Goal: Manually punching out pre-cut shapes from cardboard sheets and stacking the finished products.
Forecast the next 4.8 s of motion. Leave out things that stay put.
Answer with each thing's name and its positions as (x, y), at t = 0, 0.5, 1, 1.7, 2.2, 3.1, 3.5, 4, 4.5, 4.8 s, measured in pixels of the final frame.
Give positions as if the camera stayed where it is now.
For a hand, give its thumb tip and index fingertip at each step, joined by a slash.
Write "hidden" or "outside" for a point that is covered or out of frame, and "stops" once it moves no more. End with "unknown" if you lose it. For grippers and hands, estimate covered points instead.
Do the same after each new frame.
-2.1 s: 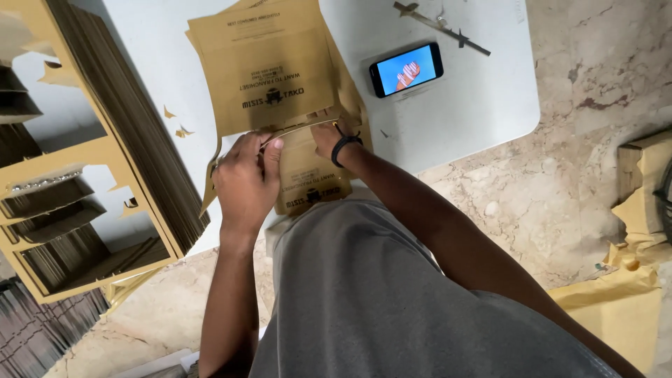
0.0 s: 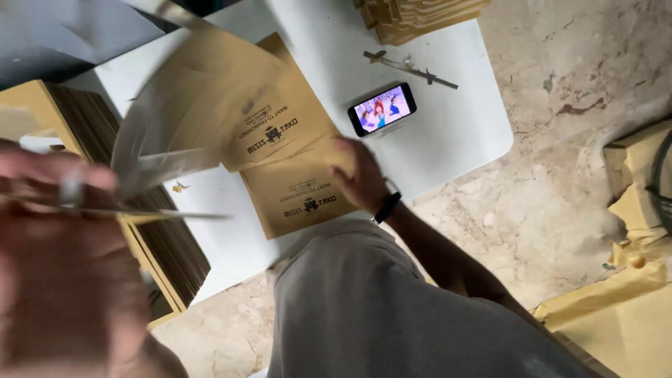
die-cut cardboard sheet frame: (200, 136) (260, 136) (294, 178) (275, 156) (271, 158) (267, 163) stops
right hand: (331, 165)/(334, 138) (288, 212)/(298, 161) (319, 195)/(317, 188) (335, 184)/(337, 184) (334, 189)/(337, 182) (307, 178)/(316, 182) (330, 182)/(333, 172) (330, 191)/(334, 185) (322, 197)/(329, 192) (319, 195)/(322, 191)

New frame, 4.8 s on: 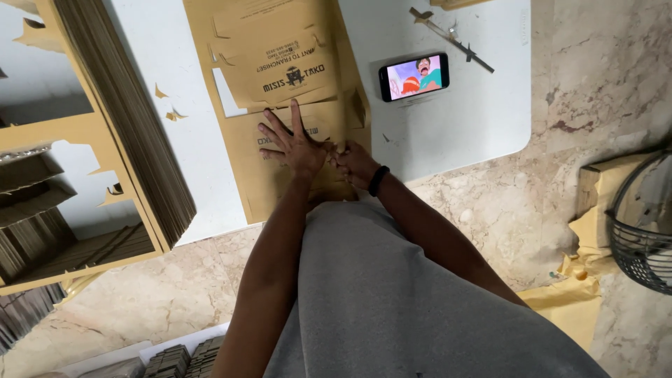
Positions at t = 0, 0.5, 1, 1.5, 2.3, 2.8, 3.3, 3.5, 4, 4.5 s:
left hand: (333, 145)/(291, 101) (328, 147)/(291, 103) (329, 146)/(289, 104) (324, 144)/(286, 105) (264, 142)/(224, 132) (244, 151)/(234, 149) (244, 151)/(237, 152) (241, 153)/(239, 154) (246, 155)/(241, 162) (249, 150)/(247, 156)
right hand: (333, 155)/(336, 152) (330, 128)/(328, 132) (330, 133)/(328, 140) (333, 131)/(335, 139) (333, 129)/(332, 133) (338, 121)/(351, 116) (342, 125)/(357, 118) (342, 125)/(355, 116) (262, 149)/(278, 165) (260, 154)/(274, 166)

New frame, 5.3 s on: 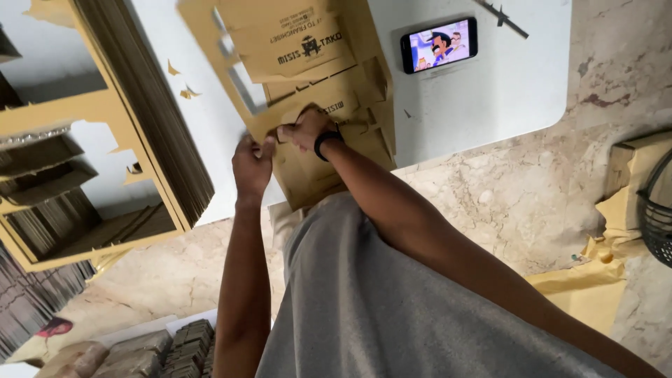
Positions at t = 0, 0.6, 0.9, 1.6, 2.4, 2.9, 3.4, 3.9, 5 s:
left hand: (271, 140)/(263, 151) (283, 163)/(270, 155) (280, 165)/(272, 158) (305, 165)/(283, 160) (272, 133)/(271, 136) (287, 134)/(280, 138) (281, 138)/(285, 142) (267, 128)/(266, 136) (303, 201)/(293, 195)
right hand: (281, 132)/(292, 147) (283, 155)/(299, 170) (284, 159)/(299, 172) (304, 177)/(318, 182) (281, 130)/(293, 158) (296, 152)/(306, 145) (349, 96)/(364, 61) (311, 168)/(330, 181) (313, 166)/(327, 173)

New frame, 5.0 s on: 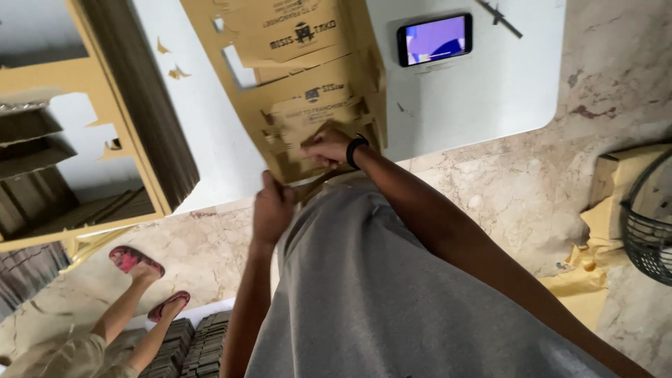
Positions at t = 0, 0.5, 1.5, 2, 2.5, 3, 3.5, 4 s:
die-cut cardboard sheet frame: (302, 79) (298, 75) (299, 82) (304, 84) (308, 76) (292, 90) (262, 31) (101, 90)
left hand: (289, 188)/(279, 181) (254, 176)/(262, 173) (267, 190)/(290, 191) (259, 199)/(280, 204) (261, 210)/(244, 210) (267, 108)/(236, 63) (177, 91)/(133, 31) outside
right hand: (302, 153)/(315, 162) (310, 165)/(324, 169) (311, 144)/(317, 150) (356, 91)/(353, 72) (353, 86)/(355, 56) (337, 111)/(326, 63) (369, 55)/outside (243, 101)/(217, 16)

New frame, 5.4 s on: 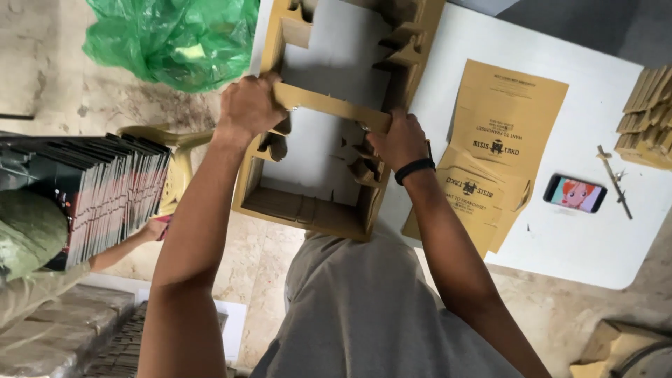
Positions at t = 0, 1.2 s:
die-cut cardboard sheet frame: (331, 106) (353, 108)
left hand: (274, 110)/(278, 84) (432, 241)/(410, 228)
right hand: (371, 134)/(389, 120) (473, 244)/(491, 233)

